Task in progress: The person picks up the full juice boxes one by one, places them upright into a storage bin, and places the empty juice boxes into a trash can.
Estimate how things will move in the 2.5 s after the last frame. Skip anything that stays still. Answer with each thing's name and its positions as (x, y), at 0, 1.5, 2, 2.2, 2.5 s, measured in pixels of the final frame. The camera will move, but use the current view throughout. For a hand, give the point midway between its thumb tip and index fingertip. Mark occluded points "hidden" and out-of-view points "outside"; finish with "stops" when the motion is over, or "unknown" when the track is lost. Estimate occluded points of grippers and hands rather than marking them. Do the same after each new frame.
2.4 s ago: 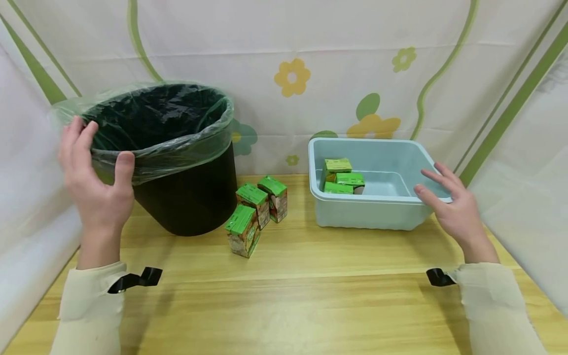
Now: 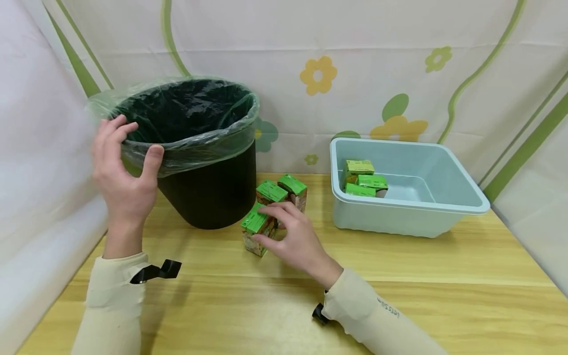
green juice box: (257, 230) (266, 153) (270, 109) (261, 94) (244, 81)
right hand: (254, 226) (267, 145) (278, 101) (270, 86) (252, 71)

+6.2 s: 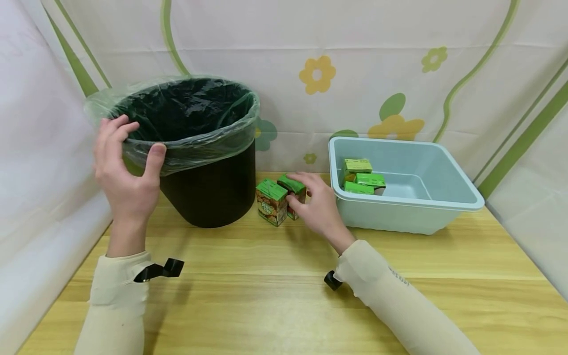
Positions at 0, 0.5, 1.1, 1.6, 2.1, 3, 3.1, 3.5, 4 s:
green juice box with red fruit print: (292, 196) (291, 196) (289, 189) (287, 182) (287, 167) (271, 139) (273, 135) (278, 117) (273, 84)
right hand: (287, 186) (287, 190) (287, 183) (285, 175) (288, 158) (277, 125) (279, 121) (288, 102) (285, 69)

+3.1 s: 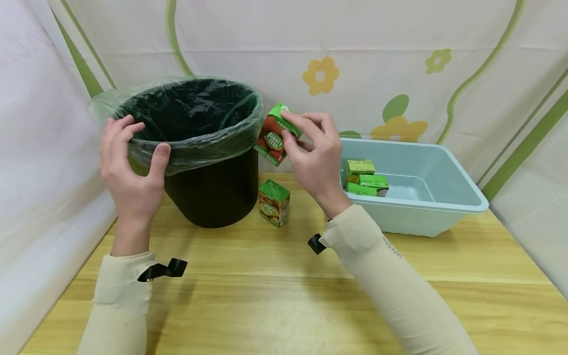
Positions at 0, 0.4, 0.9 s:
green juice box with red fruit print: (277, 135) (283, 117) (278, 84)
right hand: (283, 121) (292, 102) (290, 70)

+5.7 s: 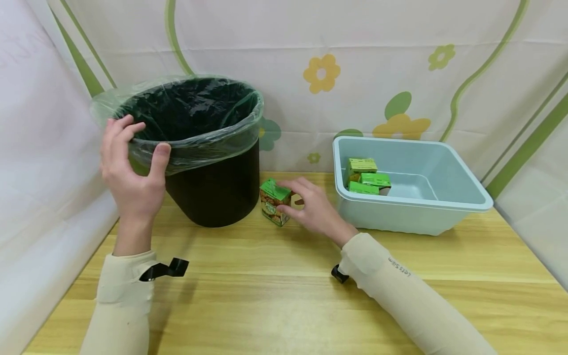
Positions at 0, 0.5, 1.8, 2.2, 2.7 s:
green juice box with pineapple print: (275, 202) (274, 202) (281, 141) (281, 122) (274, 80)
right hand: (275, 197) (273, 200) (288, 124) (290, 103) (289, 58)

